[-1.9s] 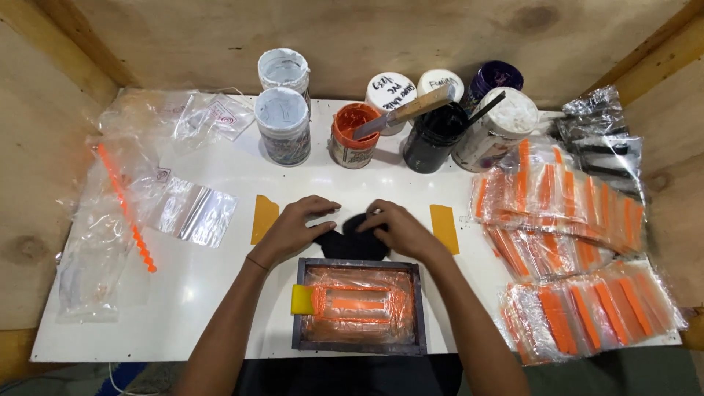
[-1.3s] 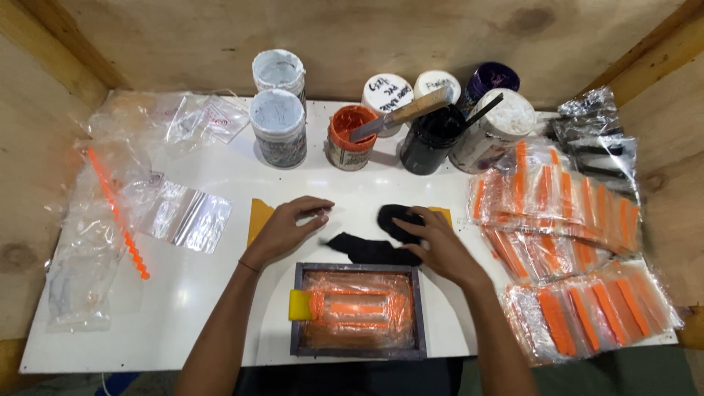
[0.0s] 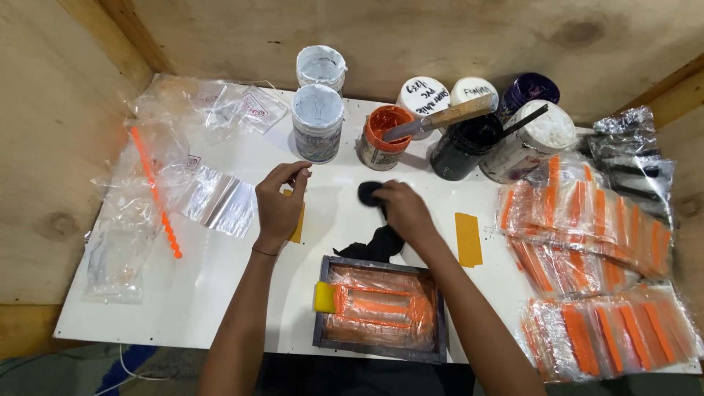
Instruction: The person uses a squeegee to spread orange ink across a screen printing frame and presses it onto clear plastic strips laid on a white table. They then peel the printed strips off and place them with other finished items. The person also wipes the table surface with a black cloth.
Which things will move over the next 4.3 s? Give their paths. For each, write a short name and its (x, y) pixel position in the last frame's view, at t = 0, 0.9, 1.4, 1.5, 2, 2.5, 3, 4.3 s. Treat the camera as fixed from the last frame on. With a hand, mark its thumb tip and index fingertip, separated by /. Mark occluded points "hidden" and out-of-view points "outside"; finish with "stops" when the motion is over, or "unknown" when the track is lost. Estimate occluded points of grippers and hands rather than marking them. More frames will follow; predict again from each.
black cloth: (378, 234) (319, 226) (304, 235) (307, 222) (382, 237) (418, 244) (417, 235) (233, 277)
left hand: (304, 170)/(309, 162) (305, 175)/(310, 169) (302, 174)/(308, 169) (302, 174)/(307, 169) (309, 179)/(314, 173) (313, 181)/(317, 172) (313, 181)/(318, 173) (276, 260)/(268, 235)
right hand: (387, 198)/(373, 196) (336, 226)/(321, 224) (325, 230)/(304, 233) (326, 220)/(304, 220) (377, 221)/(364, 215) (455, 242)/(435, 233) (447, 221)/(436, 207) (281, 250)/(272, 253)

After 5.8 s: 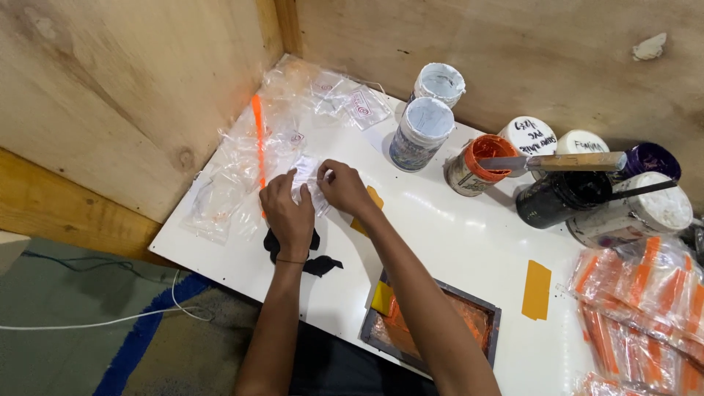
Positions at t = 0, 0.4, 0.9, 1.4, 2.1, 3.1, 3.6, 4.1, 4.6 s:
clear plastic strip: (309, 183) (317, 180) (323, 178) (336, 185) (381, 201) (420, 227) (434, 241) (440, 242) (444, 248)
left hand: (301, 189)/(294, 172) (312, 184)/(312, 169) (324, 186)/(325, 171) (292, 186)/(301, 176) (346, 202)/(358, 190) (335, 199)/(344, 187) (332, 196)/(341, 190) (362, 207)/(366, 199) (378, 230)/(385, 220)
right hand: (319, 185)/(319, 180) (324, 191)/(324, 180) (330, 181)/(337, 171) (369, 173)/(367, 170) (411, 209)/(410, 202) (490, 256)/(494, 244) (526, 273)/(533, 263) (534, 271)/(535, 261) (521, 289)/(526, 268)

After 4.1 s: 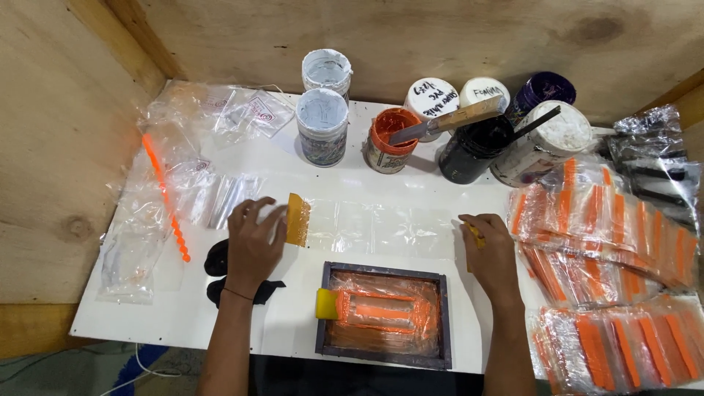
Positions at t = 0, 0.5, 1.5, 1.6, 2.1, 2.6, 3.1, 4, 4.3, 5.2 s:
screen printing frame: (383, 314) (383, 314) (383, 314) (383, 314) (384, 311) (388, 307) (373, 222) (325, 228) stops
clear plastic strip: (374, 227) (383, 231) (378, 232) (377, 232) (372, 230) (369, 230) (396, 242) stops
left hand: (282, 218)/(284, 208) (307, 234)/(312, 223) (310, 236)/(314, 223) (310, 237)/(314, 223) (306, 232)/(311, 221) (306, 232)/(309, 222) (285, 216)/(290, 206) (288, 218)/(290, 205) (288, 219)/(290, 206) (288, 219)/(286, 201)
right hand: (464, 228)/(463, 218) (458, 249)/(458, 227) (466, 248)/(468, 225) (470, 241)/(473, 220) (375, 280)/(368, 266) (383, 271)/(373, 256) (391, 213)/(397, 198) (353, 224)/(366, 212) (353, 223)/(367, 211) (377, 195)/(377, 186)

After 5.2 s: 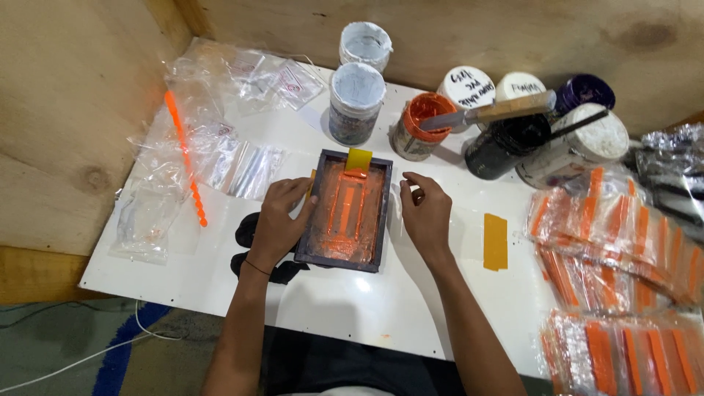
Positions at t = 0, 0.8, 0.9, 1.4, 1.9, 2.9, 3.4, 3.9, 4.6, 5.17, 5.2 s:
yellow squeegee: (359, 161) (357, 164) (356, 164) (351, 170) (350, 180) (342, 218) (338, 238) (348, 198) (353, 167) (356, 161) (356, 161)
left hand: (314, 196)/(313, 179) (291, 212)/(292, 198) (315, 231)/(303, 205) (347, 267)/(358, 262) (346, 266)/(358, 264) (348, 269)/(357, 262) (352, 270)/(355, 265) (342, 266)/(358, 264) (349, 265)/(357, 265) (349, 268)/(360, 257) (349, 268)/(360, 256)
right hand: (406, 183)/(405, 173) (366, 171)/(359, 152) (366, 169)/(359, 155) (363, 174)/(351, 170) (357, 187)/(351, 181) (354, 226)/(348, 220) (351, 248)/(344, 241) (358, 203)/(345, 196) (373, 168)/(375, 150) (438, 220)/(436, 203) (440, 224)/(439, 206)

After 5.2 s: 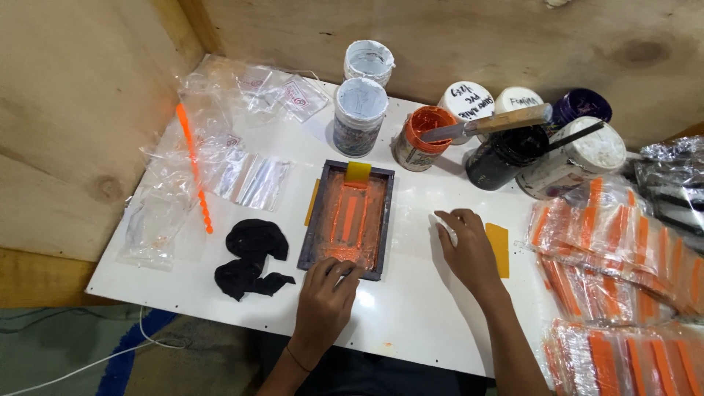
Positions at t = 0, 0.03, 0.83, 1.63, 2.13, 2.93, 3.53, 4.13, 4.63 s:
clear plastic strip: (412, 229) (412, 229) (428, 228) (423, 230) (420, 231) stops
left hand: (351, 276)/(362, 264) (351, 276)/(362, 264) (343, 280)/(362, 265) stops
right hand: (439, 229)/(437, 213) (441, 233)/(439, 216) (446, 249)/(445, 227) stops

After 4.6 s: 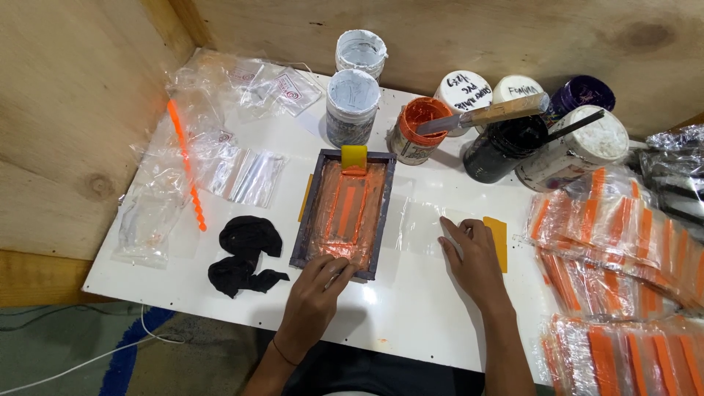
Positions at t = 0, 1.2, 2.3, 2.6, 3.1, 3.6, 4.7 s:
screen printing frame: (344, 215) (345, 213) (353, 212) (370, 224) (426, 234) (418, 235) (366, 217)
clear plastic strip: (409, 224) (409, 224) (417, 228) (363, 217) stops
left hand: (332, 273)/(353, 264) (331, 271)/(352, 263) (348, 276)/(360, 269) (369, 286)/(380, 277) (434, 299)/(440, 290) (352, 241)/(356, 238) (325, 212)/(333, 196)
right hand: (443, 242)/(443, 220) (443, 243)/(442, 220) (444, 242)/(444, 219) (454, 233)/(457, 212) (461, 225)/(478, 208) (459, 225)/(466, 215) (397, 203)/(411, 187)

